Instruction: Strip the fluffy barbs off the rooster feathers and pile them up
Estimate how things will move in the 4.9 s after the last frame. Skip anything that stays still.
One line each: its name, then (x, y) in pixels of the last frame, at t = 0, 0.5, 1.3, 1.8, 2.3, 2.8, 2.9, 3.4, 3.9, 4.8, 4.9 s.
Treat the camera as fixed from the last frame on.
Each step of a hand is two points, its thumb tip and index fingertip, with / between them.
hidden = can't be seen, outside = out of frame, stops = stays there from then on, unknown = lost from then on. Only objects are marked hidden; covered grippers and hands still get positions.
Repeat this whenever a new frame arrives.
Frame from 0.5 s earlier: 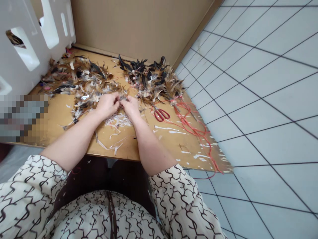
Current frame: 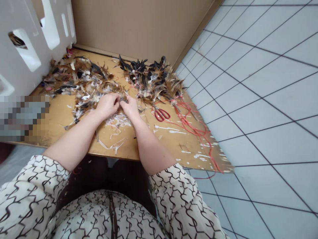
small bunch of brown feathers: (123, 97) (123, 96) (122, 97) (122, 96) (122, 95) (125, 92) (127, 92) (132, 91) (129, 92) (132, 92) (133, 91)
left hand: (116, 104)/(118, 103) (117, 103)/(120, 102) (116, 101)/(120, 99) (118, 102)/(118, 103) (118, 99)/(118, 100) (122, 98)/(121, 99) (120, 97)/(120, 97) (116, 99)/(114, 99) (111, 92)/(111, 92) (115, 93)/(117, 93) (116, 94)/(117, 93)
right hand: (119, 102)/(118, 100) (119, 101)/(121, 102) (118, 100)/(120, 102) (118, 100)/(120, 100) (117, 97)/(120, 99) (119, 92)/(122, 95) (120, 90)/(123, 94) (124, 91)/(127, 94) (124, 92)/(128, 96) (123, 92)/(128, 94) (127, 90)/(131, 92)

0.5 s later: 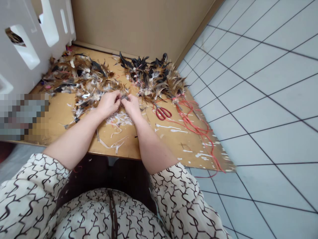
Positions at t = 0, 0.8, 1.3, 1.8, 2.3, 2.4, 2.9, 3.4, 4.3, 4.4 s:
small bunch of brown feathers: (124, 95) (124, 96) (123, 95) (124, 94) (127, 91) (129, 90) (133, 90) (130, 90) (133, 90) (134, 90)
left hand: (118, 101)/(121, 101) (117, 100)/(122, 97) (119, 101)/(119, 102) (119, 97)/(120, 99) (123, 97)/(123, 97) (122, 96)/(122, 96) (117, 98)/(115, 97) (112, 90)/(112, 91) (116, 91)/(118, 91) (117, 92)/(118, 92)
right hand: (120, 99)/(122, 101) (119, 98)/(122, 101) (120, 98)/(122, 99) (118, 96)/(121, 98) (120, 90)/(123, 93) (121, 88)/(125, 92) (125, 89)/(129, 92) (125, 91)/(130, 94) (125, 91)/(129, 93) (128, 89)/(132, 91)

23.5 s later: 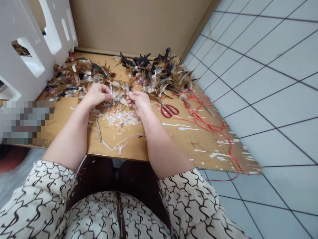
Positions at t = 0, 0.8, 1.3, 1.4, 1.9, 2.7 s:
light brown feather: hidden hidden hidden hidden (114, 88) (123, 84)
left hand: (112, 98)/(110, 96) (99, 92)/(101, 90) (114, 94)/(114, 87) (117, 94)/(119, 82) (112, 96)/(115, 96) (122, 92)/(121, 91)

